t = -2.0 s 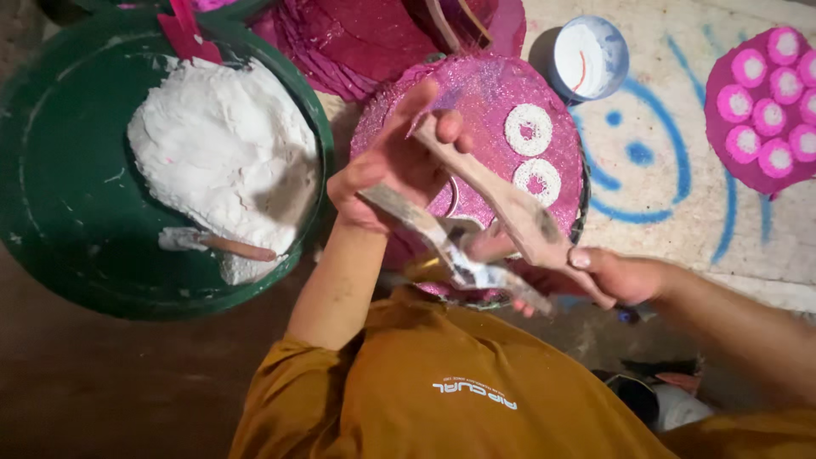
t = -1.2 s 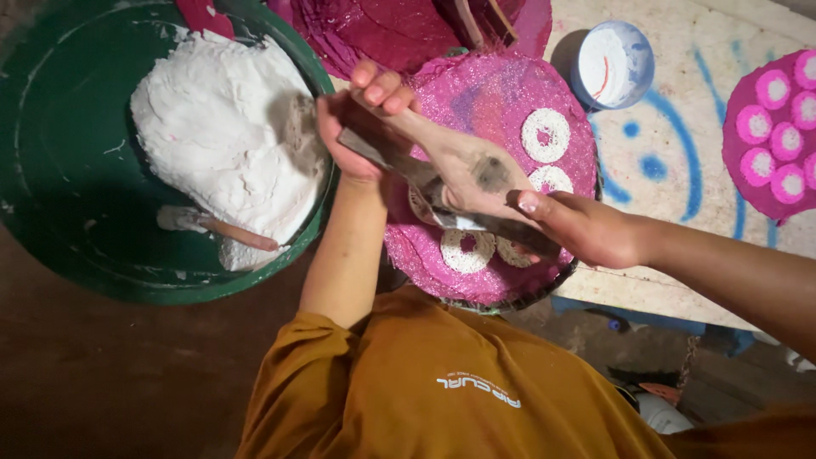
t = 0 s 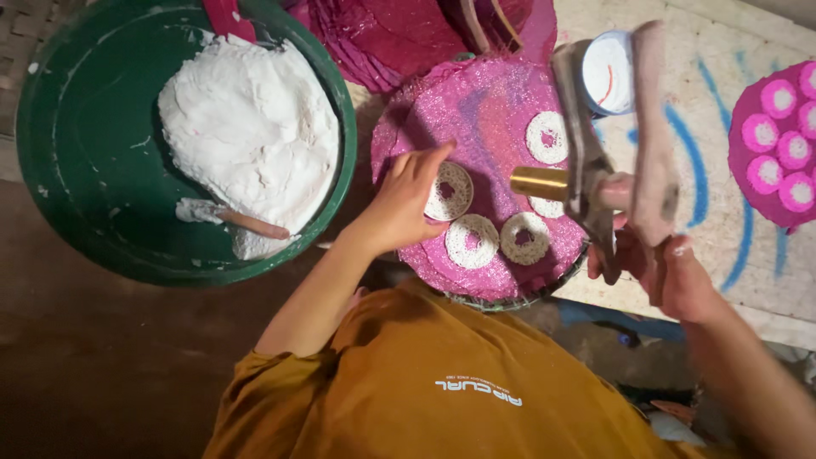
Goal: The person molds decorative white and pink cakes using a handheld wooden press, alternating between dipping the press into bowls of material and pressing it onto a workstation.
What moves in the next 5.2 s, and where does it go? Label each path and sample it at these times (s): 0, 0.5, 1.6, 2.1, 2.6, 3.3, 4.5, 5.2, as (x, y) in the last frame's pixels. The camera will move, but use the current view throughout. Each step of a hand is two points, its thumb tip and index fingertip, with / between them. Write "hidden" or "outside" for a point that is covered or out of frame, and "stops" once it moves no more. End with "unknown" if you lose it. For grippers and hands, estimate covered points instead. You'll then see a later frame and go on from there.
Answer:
wooden press for white dough: (618, 191) (686, 222) (538, 170) (530, 145) (600, 165) (708, 199) (548, 109) (576, 112)
thin ring mold: (444, 191) (526, 171) (514, 188) (514, 188) (514, 188) (524, 130) (540, 137) (540, 137)
left hand: (444, 224)/(447, 144) (499, 205)/(526, 125) (435, 73)/(459, 94) (433, 50)/(454, 72) (505, 93)/(530, 104) (514, 170)/(513, 84) (477, 32)/(482, 53) (519, 27)/(518, 50)
right hand: (694, 245)/(603, 223) (758, 295)/(648, 254) (585, 184)/(586, 235) (567, 172)/(566, 191) (659, 191)/(636, 215) (756, 255)/(686, 236) (591, 127)/(591, 148) (620, 131)/(615, 150)

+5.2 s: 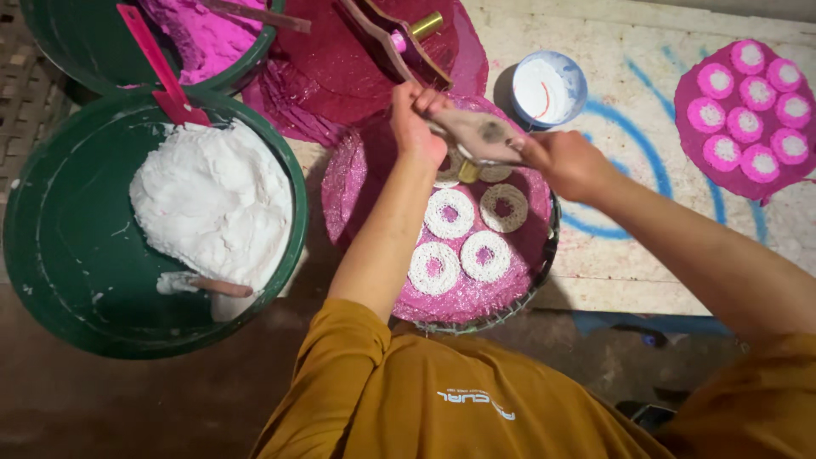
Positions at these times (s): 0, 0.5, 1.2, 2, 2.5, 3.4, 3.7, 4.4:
wooden press for white dough: (478, 136) (571, 138) (429, 300) outside outside (2, 321) (82, 288) outside
thin ring mold: (446, 167) (433, 156) (377, 183) stops
wooden-handled knife for white dough: (204, 284) (204, 284) (204, 284) (204, 284) (204, 284) (158, 289) (102, 307) (120, 321)
left hand: (406, 77)/(413, 95) (453, 178)/(420, 123) (442, 311)/(467, 287) outside (11, 330)/(5, 307) (9, 312)/outside (127, 310)/(84, 268) (53, 257)/outside
right hand: (518, 145)/(525, 161) (613, 171)/(569, 197) (501, 337)/(515, 291) outside (64, 251)/(4, 194) (176, 288)/(179, 273) (121, 323)/(91, 311) (164, 329)/(124, 305)

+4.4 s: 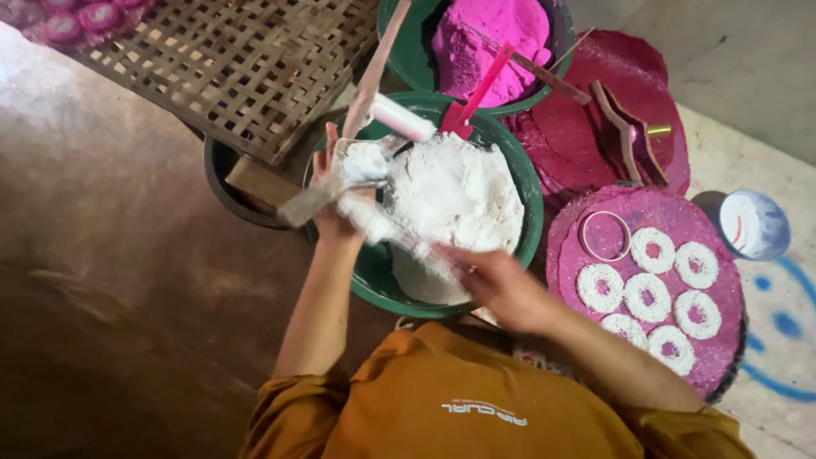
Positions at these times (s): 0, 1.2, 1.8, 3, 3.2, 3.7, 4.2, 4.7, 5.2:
wooden press for white dough: (361, 156) (394, 202) (357, 173) (579, 246) (675, 311) (721, 377) (808, 360) (785, 329) (747, 316)
wooden-handled knife for white dough: (414, 245) (431, 206) (400, 193) (462, 265) (470, 274) stops
left hand: (387, 175)/(367, 137) (389, 205)/(398, 182) (374, 180)/(347, 141) (525, 306)/(546, 282) (592, 339)/(610, 295) (684, 397)/(670, 367) (593, 245)/(570, 224) (616, 341)/(567, 288) (647, 225)/(697, 207)
right hand: (461, 267)/(439, 235) (485, 229)/(470, 208) (440, 230)/(419, 193) (667, 239)/(595, 176) (791, 318)/(782, 230) (759, 424)/outside (806, 454)/(756, 381) (798, 419)/(746, 351) (795, 336)/(712, 365)

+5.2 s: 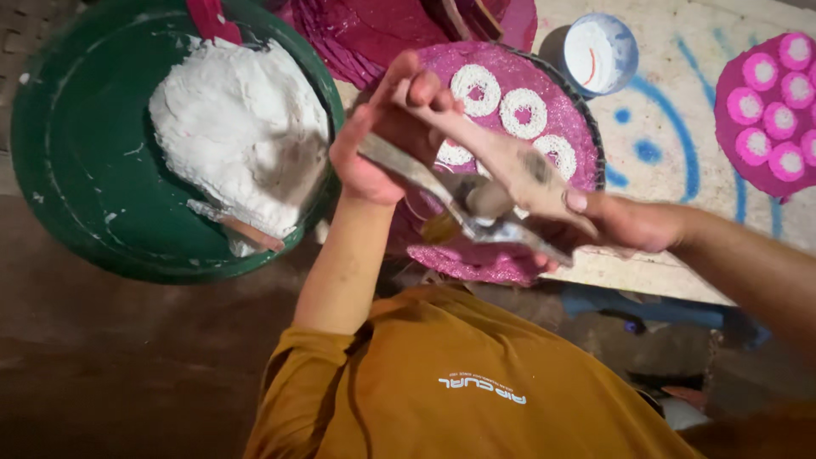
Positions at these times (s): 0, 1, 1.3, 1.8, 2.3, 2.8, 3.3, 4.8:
wooden press for white dough: (497, 191) (460, 151) (441, 170) (611, 166) (713, 180) (644, 195) (640, 179) (640, 179)
wooden press for pink dough: (465, 18) (465, 18) (465, 18) (465, 18) (465, 18) (465, 18) outside (440, 162)
thin ring mold: (430, 195) (430, 195) (430, 195) (432, 194) (392, 136) (285, 154) (294, 108) (289, 105)
left hand: (352, 117)/(405, 73) (335, 84)/(368, 82) (322, 101)/(347, 102) (438, 227)/(412, 144) (406, 182)/(354, 97) (320, 181)/(237, 122) (319, 143)/(241, 71) (308, 78)/(355, 95)
right hand: (567, 191)/(522, 238) (511, 171)/(523, 205) (492, 190)/(506, 230) (681, 205)/(592, 210) (728, 233)/(650, 214) (620, 228)/(663, 236) (463, 14)/outside (489, 175)/(498, 215)

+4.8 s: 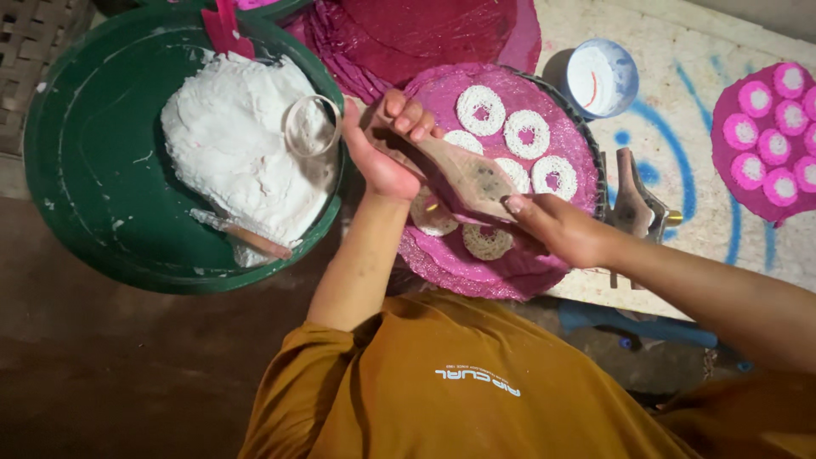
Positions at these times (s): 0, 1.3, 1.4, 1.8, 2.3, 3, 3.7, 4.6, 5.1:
wooden press for pink dough: (465, 181) (559, 119) (600, 129) (628, 147) (626, 193) (624, 198) (691, 205) (796, 214) outside
left hand: (347, 100)/(391, 117) (420, 31)/(457, 60) (448, 42)/(481, 69) (479, 63)/(501, 88) (461, 95)/(486, 120) (476, 94)/(500, 120) (526, 102)/(539, 124) (536, 224)/(551, 172) (486, 443)/(510, 423)
right hand: (514, 196)/(520, 233) (564, 163)/(555, 199) (591, 169)/(585, 205) (592, 179)/(582, 197) (592, 215)/(584, 252) (587, 216)/(568, 222) (626, 218)/(612, 227) (678, 231)/(637, 218) (533, 438)/(541, 342)

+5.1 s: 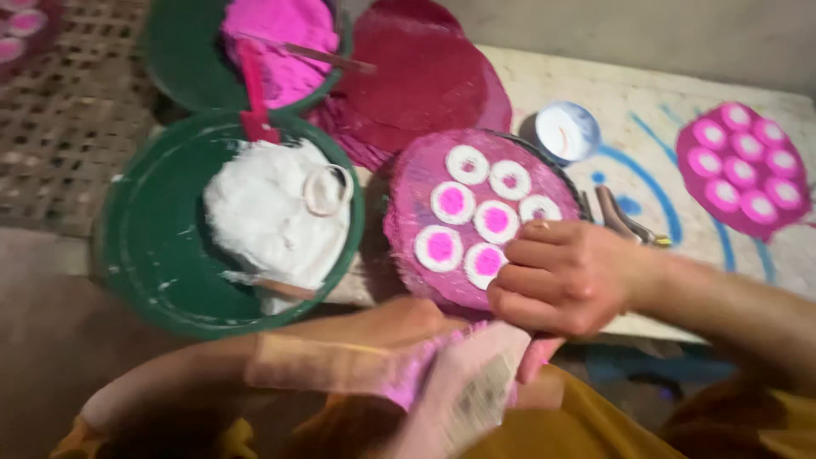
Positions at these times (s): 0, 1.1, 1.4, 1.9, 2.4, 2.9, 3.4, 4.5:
wooden press for pink dough: (453, 376) (144, 191) (135, 204) (140, 210) (103, 201) (151, 155) (149, 179) (176, 225)
long knife for pink dough: (329, 59) (257, 42) (263, 26) (274, 50) (267, 67) (202, 122) (125, 137) (199, 218)
left hand: (470, 390)/(488, 370) (184, 220)/(187, 209) (179, 224)/(175, 206) (182, 216)/(169, 201) (148, 209)/(142, 201) (163, 162)/(135, 126) (175, 194)/(128, 167) (209, 237)/(191, 202)
right hand: (510, 380)/(502, 295) (270, 33)/(251, 12) (292, 34)/(281, 19) (305, 51)/(269, 53) (292, 65)/(261, 55) (230, 101)/(201, 112) (197, 174)/(149, 141) (219, 226)/(209, 213)

